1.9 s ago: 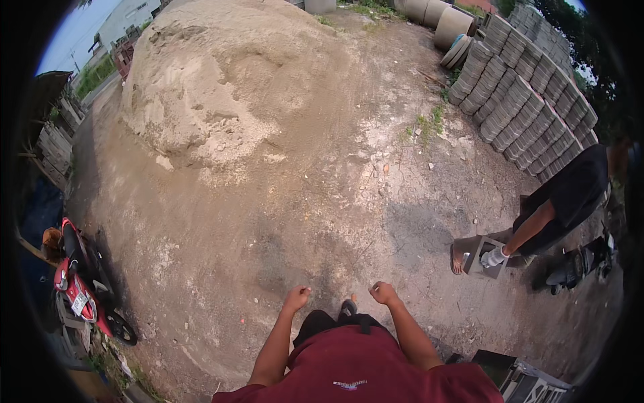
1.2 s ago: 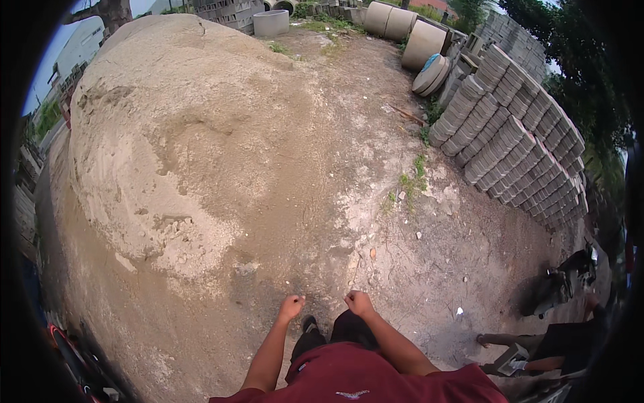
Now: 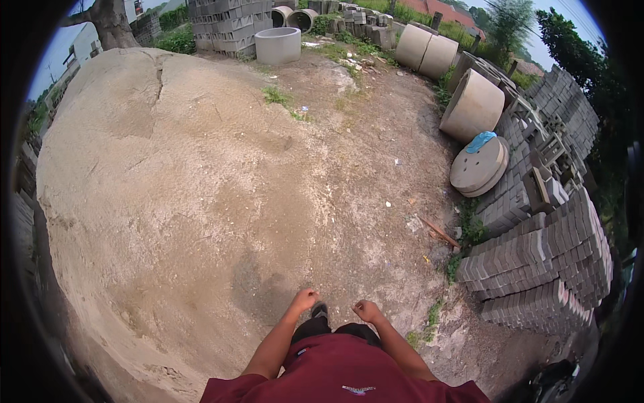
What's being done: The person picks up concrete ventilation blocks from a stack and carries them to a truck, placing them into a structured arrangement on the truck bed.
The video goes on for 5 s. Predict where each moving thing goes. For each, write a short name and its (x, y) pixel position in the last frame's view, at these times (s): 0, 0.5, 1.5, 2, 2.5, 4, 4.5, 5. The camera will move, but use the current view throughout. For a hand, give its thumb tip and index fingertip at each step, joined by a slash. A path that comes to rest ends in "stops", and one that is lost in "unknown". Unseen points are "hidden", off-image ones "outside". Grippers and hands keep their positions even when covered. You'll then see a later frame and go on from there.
left hand: (319, 294)/(315, 296) (320, 214)/(318, 217) (322, 75)/(319, 77) (322, 52)/(321, 54) (322, 37)/(321, 39) (298, 15)/(298, 16) (288, 18)/(288, 19) (278, 16)/(278, 17)
right hand: (352, 309)/(356, 308) (347, 200)/(348, 201) (336, 75)/(338, 79) (337, 50)/(337, 52) (333, 36)/(335, 38) (306, 13)/(308, 14) (293, 13)/(293, 14) (283, 14)/(283, 14)

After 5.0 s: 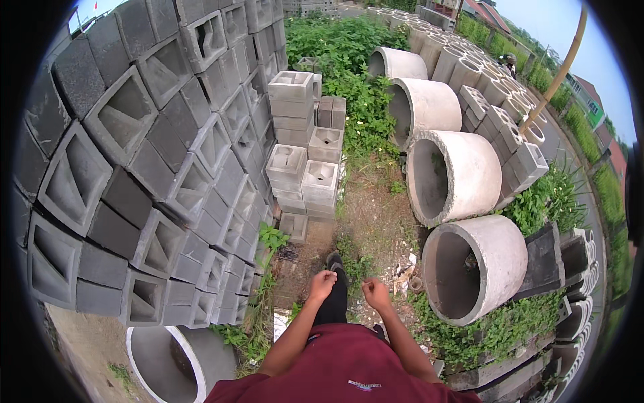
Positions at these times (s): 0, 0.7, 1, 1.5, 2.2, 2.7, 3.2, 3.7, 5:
gray square concrete ventilation block: (326, 141) (326, 141) (326, 141) (326, 141) (326, 141) (326, 141) (326, 141) (327, 149) (344, 138)
left hand: (335, 274)/(336, 276) (315, 169)/(316, 172) (314, 162)/(316, 164) (287, 103)/(283, 117) (279, 101)/(278, 118) (280, 99)/(280, 111) (322, 153)/(323, 163) (332, 159)/(328, 172) (357, 146)/(350, 158)
right hand: (363, 284)/(366, 282) (340, 157)/(342, 158) (335, 145)/(335, 145) (313, 80)/(312, 85) (295, 80)/(294, 97) (299, 76)/(296, 93) (332, 127)/(334, 135) (334, 143)/(337, 144) (349, 131)/(333, 136)

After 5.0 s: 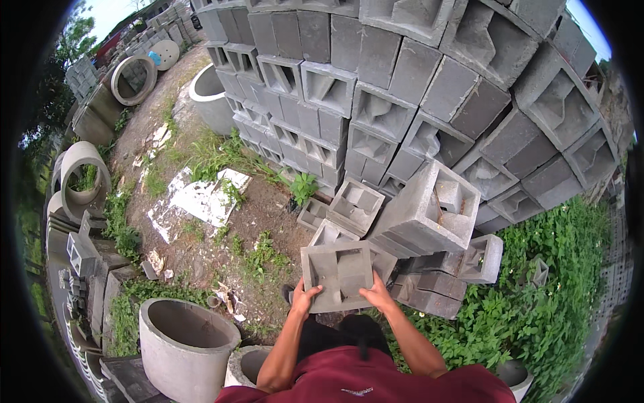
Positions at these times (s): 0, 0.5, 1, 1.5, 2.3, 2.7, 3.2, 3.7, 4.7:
gray square concrete ventilation block: (339, 275) (183, 256) (122, 231) (97, 181) (98, 128) (104, 104) (115, 83) (132, 62) (167, 25)
left hand: (321, 288)/(314, 274) (175, 266)/(184, 263) (119, 254)/(129, 247) (94, 200)/(103, 197) (96, 142)/(102, 143) (100, 116)/(107, 117) (112, 91)/(116, 92) (129, 68)/(133, 70) (164, 29)/(167, 31)
right hand: (358, 290)/(364, 268) (215, 240)/(227, 228) (141, 214)/(151, 216) (112, 165)/(118, 174) (109, 121)/(112, 126) (114, 99)/(117, 104) (124, 80)/(126, 83) (140, 60)/(142, 62) (172, 26)/(174, 27)

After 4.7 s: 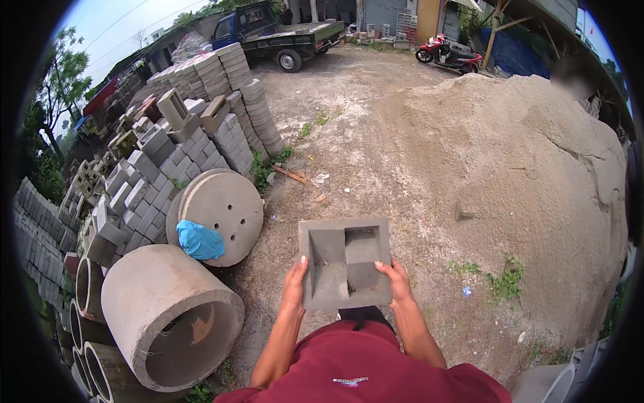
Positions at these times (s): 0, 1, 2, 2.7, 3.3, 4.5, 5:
gray square concrete ventilation block: (345, 263) (345, 79) (355, 45) (353, 37) (347, 31) (333, 23) (324, 21)
left hand: (303, 259)/(314, 259) (325, 77)/(333, 85) (343, 44)/(347, 48) (344, 38)/(348, 42) (343, 32)/(341, 35) (332, 24)/(330, 25) (323, 22)/(323, 24)
right hand: (378, 263)/(374, 254) (361, 78)/(362, 83) (364, 45)/(365, 49) (359, 38)/(360, 40) (352, 31)/(352, 33) (343, 24)/(337, 25) (330, 19)/(326, 22)

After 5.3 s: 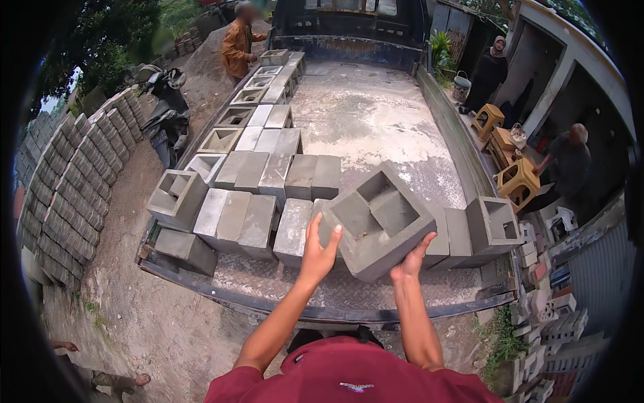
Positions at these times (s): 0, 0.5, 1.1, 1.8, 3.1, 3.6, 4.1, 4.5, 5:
gray square concrete ventilation block: (377, 222) (380, 167) (370, 160) (360, 187) (355, 190) (356, 179) (356, 179) (356, 179) hidden
left hand: (344, 229)/(332, 218) (385, 172)/(373, 166) (361, 156)/(357, 166) (338, 164)/(333, 163) (348, 182)/(342, 170) (339, 196)/(334, 185) (297, 293)/(294, 284) (276, 402)/(273, 398) outside
right hand: (438, 236)/(413, 218) (411, 159)/(393, 167) (376, 144)/(378, 158) (371, 166)/(366, 179) (362, 176)/(364, 185) (363, 192)/(368, 192) (334, 290)/(338, 292) (297, 385)/(301, 381) outside

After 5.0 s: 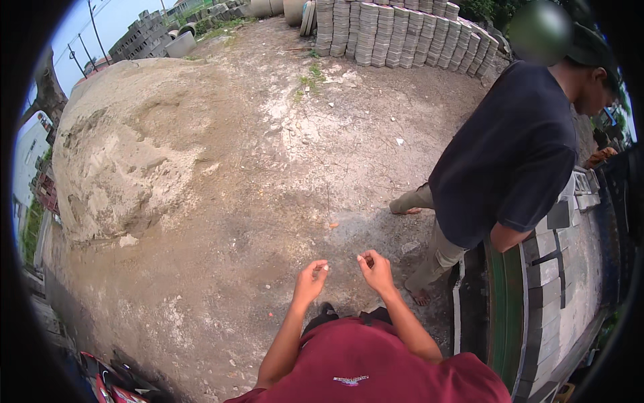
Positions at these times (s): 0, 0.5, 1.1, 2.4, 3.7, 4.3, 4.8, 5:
left hand: (326, 268)/(325, 263) (272, 199)/(271, 200) (253, 110)/(253, 112) (235, 43)/(235, 46) (213, 30)/(214, 32) (205, 27)/(205, 29) (204, 21)/(204, 23) (203, 22)/(203, 23)
right hand: (359, 259)/(364, 259) (307, 186)/(312, 188) (277, 102)/(281, 102) (243, 43)/(246, 44) (219, 26)/(221, 27) (210, 22)/(212, 23) (208, 18)/(210, 18) (207, 18)/(208, 19)

